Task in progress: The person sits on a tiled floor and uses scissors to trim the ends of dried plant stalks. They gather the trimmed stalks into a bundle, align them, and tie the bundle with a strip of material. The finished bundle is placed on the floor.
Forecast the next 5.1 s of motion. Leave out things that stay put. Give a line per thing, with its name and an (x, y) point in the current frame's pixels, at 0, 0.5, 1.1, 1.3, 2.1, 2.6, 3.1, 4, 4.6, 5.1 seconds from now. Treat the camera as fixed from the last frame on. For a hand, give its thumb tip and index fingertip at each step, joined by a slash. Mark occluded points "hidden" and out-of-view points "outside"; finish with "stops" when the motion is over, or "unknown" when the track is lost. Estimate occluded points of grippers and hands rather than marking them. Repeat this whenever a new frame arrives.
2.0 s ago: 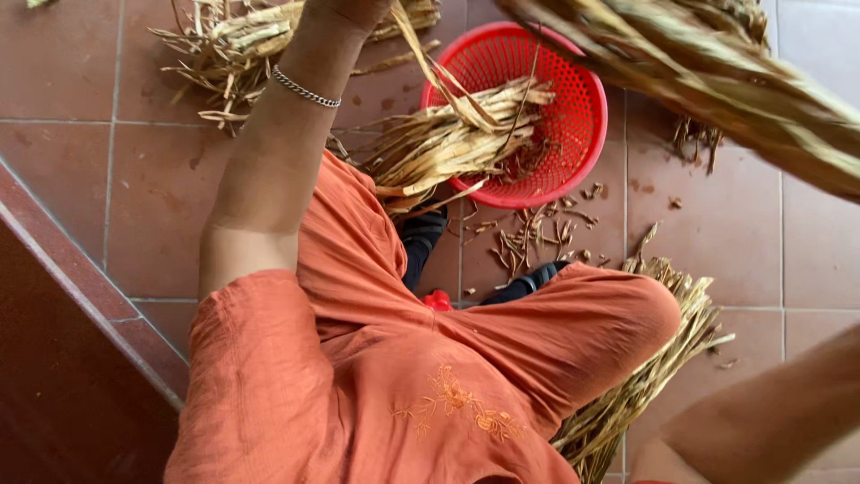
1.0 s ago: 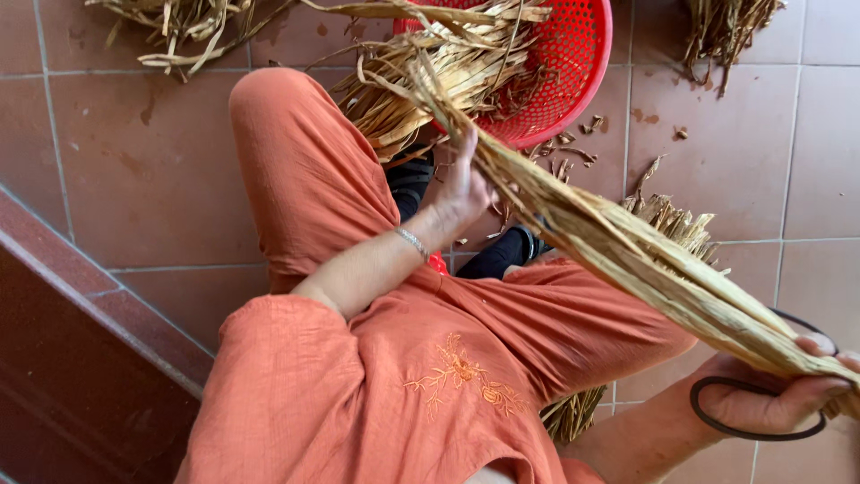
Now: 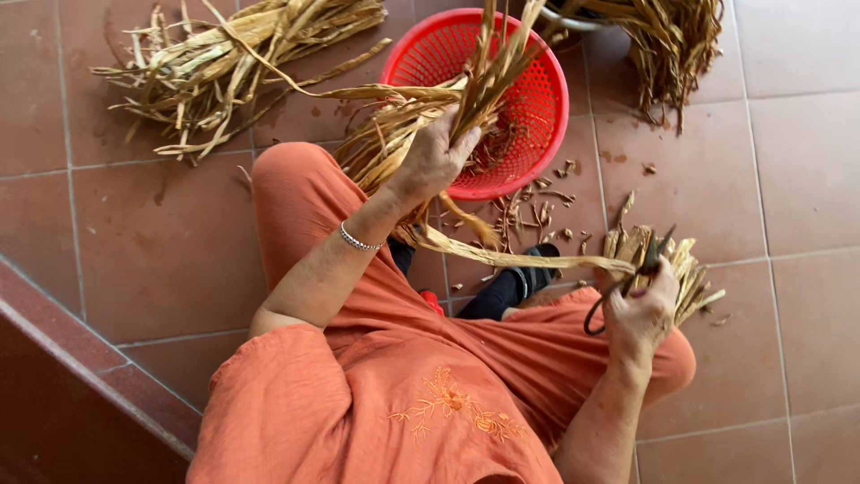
black metal scissors: (638, 276) (541, 251) (530, 246) (582, 255) (572, 249) (530, 237) (547, 234) (557, 224) (595, 236) (533, 238)
long bundle of dried stalks: (437, 188) (481, 187) (475, 192) (472, 186) (464, 187) (460, 198) (447, 189) (422, 190) (423, 195) (436, 197)
left hand: (478, 130)/(480, 113) (484, 190)/(483, 167) (476, 202)/(480, 184) (469, 194)/(471, 177) (465, 209)/(468, 190) (467, 221)/(472, 203) (449, 205)/(454, 212) (418, 210)/(422, 218) (418, 202)/(417, 225) (434, 218)/(448, 217)
right hand: (595, 270)/(642, 260) (509, 259)/(550, 216) (510, 243)/(523, 226) (575, 260)/(560, 231) (571, 249)/(557, 229) (499, 237)/(545, 203) (539, 235)/(527, 223) (553, 222)/(539, 200) (596, 243)/(567, 217) (511, 234)/(535, 207)

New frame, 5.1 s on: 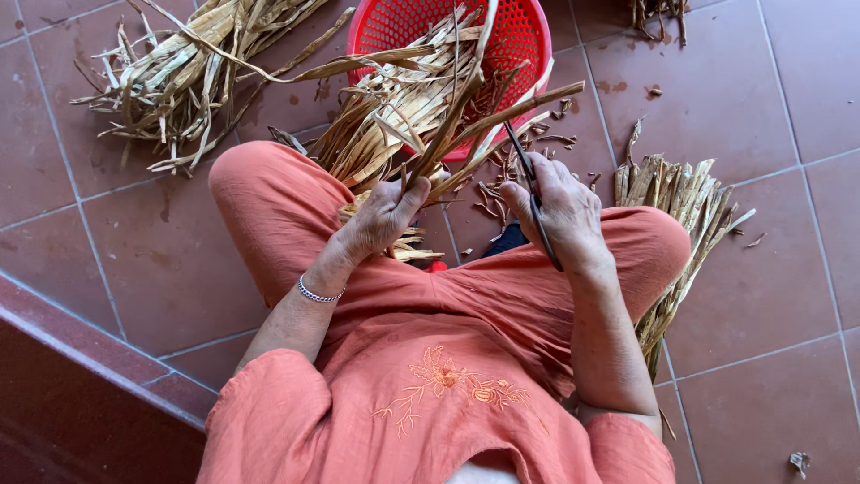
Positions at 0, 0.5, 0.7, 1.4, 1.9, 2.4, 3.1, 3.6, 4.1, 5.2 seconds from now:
black metal scissors: (531, 188) (511, 207) (523, 183) (470, 214) (446, 204) (569, 173) (543, 190) (490, 181) (487, 171) (483, 216)
long bundle of dried stalks: (423, 164) (423, 176) (415, 170) (380, 128) (393, 144) (405, 174) (304, 139) (303, 159) (305, 163) (279, 148)
left hand: (424, 186)/(441, 182) (422, 194)/(423, 200) (417, 193)/(434, 181) (390, 138)/(405, 153) (405, 151)/(415, 169) (410, 211)/(428, 190) (320, 119)/(342, 100) (298, 171)/(330, 153) (296, 180)/(327, 164) (265, 146)/(300, 127)
right hand: (506, 188)/(528, 155) (485, 196)/(501, 187) (509, 175)/(500, 175) (447, 220)/(461, 174) (422, 217)/(439, 175) (585, 166)/(541, 158) (562, 183)/(520, 170) (502, 160)/(465, 167) (502, 156)/(461, 169) (502, 206)/(461, 199)

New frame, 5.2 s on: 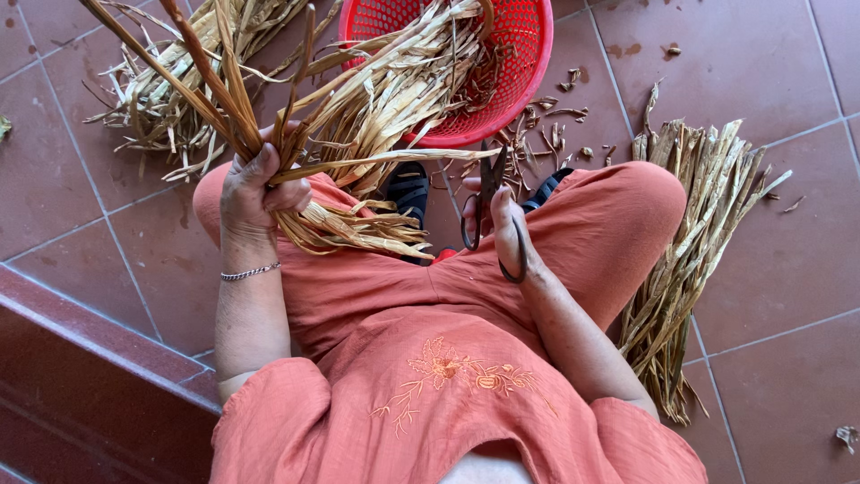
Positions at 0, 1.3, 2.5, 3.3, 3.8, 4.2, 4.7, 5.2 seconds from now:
black metal scissors: (490, 202) (545, 150) (594, 100) (492, 134) (491, 89) (595, 226) (664, 318) (646, 333)
long bundle of dried stalks: (275, 151) (304, 176) (359, 167) (455, 72) (447, 48) (568, 129) (737, 243) (715, 251)
left hand: (261, 150)/(294, 127) (302, 192)/(330, 181) (354, 194)/(380, 183) (467, 72)/(496, 76) (486, 78)/(508, 36) (484, 78)/(490, 45) (472, 95)/(481, 70) (430, 81)/(428, 62)
right hand: (509, 190)/(468, 185) (570, 140)/(517, 141) (606, 90)/(563, 95) (453, 153)/(484, 106) (471, 108)/(494, 77) unknown

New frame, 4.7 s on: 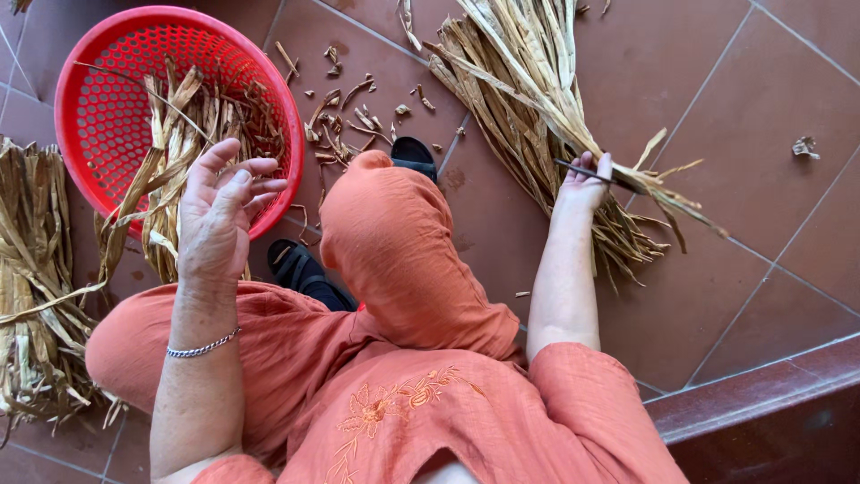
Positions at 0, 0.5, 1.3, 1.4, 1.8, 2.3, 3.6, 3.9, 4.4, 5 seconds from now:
black metal scissors: (591, 172) (589, 192) (632, 236) (646, 212) (489, 96) (309, 108) (304, 158) (301, 161) (302, 162) (312, 168)
long bundle of dried stalks: (558, 108) (555, 124) (523, 93) stops
thin dried stalk strips: (114, 235) (114, 235) (114, 235) (114, 235) (124, 227) (241, 225) (178, 229) (178, 222) (186, 208) (206, 204)
left hand: (243, 175)/(234, 143) (216, 177)/(202, 159) (207, 167)/(173, 156) (194, 163)/(144, 146) (187, 155)/(183, 151) (309, 210)/(300, 190) (261, 178)/(273, 174) (262, 177)/(276, 173) (247, 176)/(256, 160) (267, 171)/(282, 172)
right hand: (618, 145)/(610, 147) (627, 171)/(605, 170) (643, 211)/(615, 222) (667, 184)/(636, 191) (514, 74)/(466, 75) (287, 133)/(288, 107) (288, 166)/(292, 161) (289, 169)/(304, 167) (286, 173)/(291, 164) (297, 177)/(307, 166)

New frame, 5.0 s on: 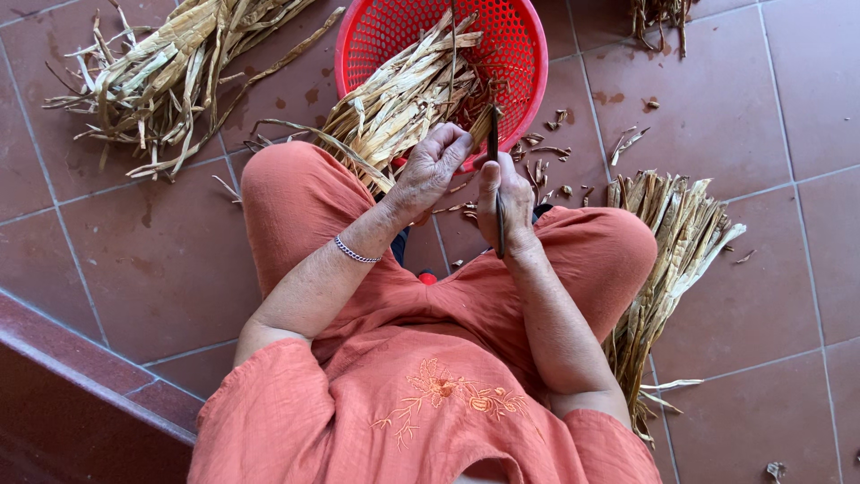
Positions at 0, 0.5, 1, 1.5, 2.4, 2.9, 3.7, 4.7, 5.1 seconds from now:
black metal scissors: (496, 168) (497, 164) (504, 156) (515, 160) (538, 166) (529, 162) (542, 154) (540, 182) (531, 165)
thin dried stalk strips: (473, 132) (475, 142) (468, 135) (471, 158) (435, 120) (463, 139) (448, 154) hidden hidden
short bunch of dried stalks: hidden hidden hidden hidden hidden hidden hidden (403, 99) (396, 75)
left hand: (468, 140)/(472, 150) (470, 147)/(476, 157) (459, 135)/(463, 144) (464, 157)/(467, 165) (441, 129)/(435, 113) (473, 155)/(475, 156) (466, 167)/(470, 162) (413, 100)/(402, 70) (410, 80)/(386, 74)
right hand: (491, 165)/(485, 162) (494, 159)/(486, 162) (511, 150)/(480, 163) (534, 142)/(495, 161) (542, 145)/(512, 164) (526, 149)/(505, 155) (501, 154)/(520, 131) (505, 181)/(517, 164) (502, 162)/(508, 151)

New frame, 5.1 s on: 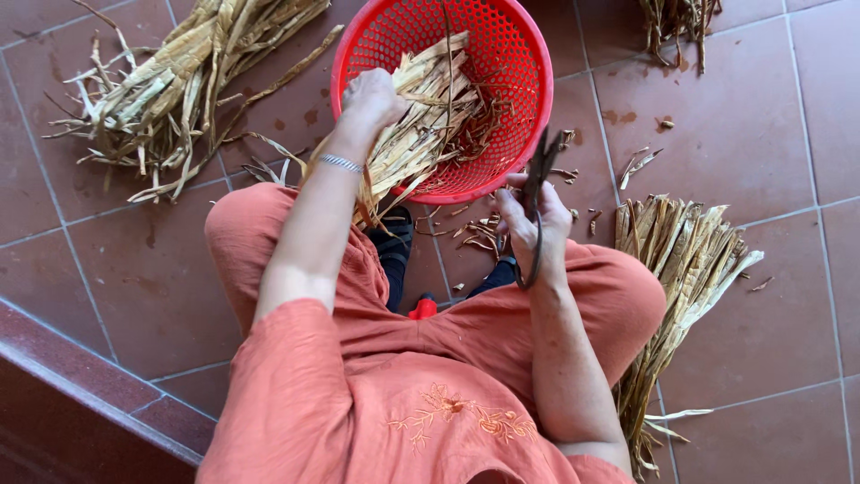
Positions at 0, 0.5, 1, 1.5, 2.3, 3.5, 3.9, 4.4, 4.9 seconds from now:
black metal scissors: (533, 195) (505, 167) (485, 175) (471, 184) (496, 190) (512, 184) (529, 180) (498, 186) (491, 193)
short bunch of dried stalks: (396, 94) (484, 133) (430, 142) (426, 148) (425, 184) (448, 192) (444, 186) (433, 175) (432, 175)
left hand: (410, 99)/(387, 93) (467, 218)/(456, 177) (449, 140)/(449, 107) (437, 126)/(443, 109) (450, 177)/(453, 160) (477, 204)/(477, 195) (468, 196)/(473, 181) (453, 167)/(458, 163) (454, 168)/(458, 163)
right hand: (503, 192)/(509, 179) (473, 165)/(482, 150) (450, 190)/(454, 160) (446, 189)/(448, 173) (495, 185)/(474, 163) (474, 186)/(486, 161) (497, 178)/(502, 169) (486, 184)/(475, 167) (482, 191)/(471, 192)

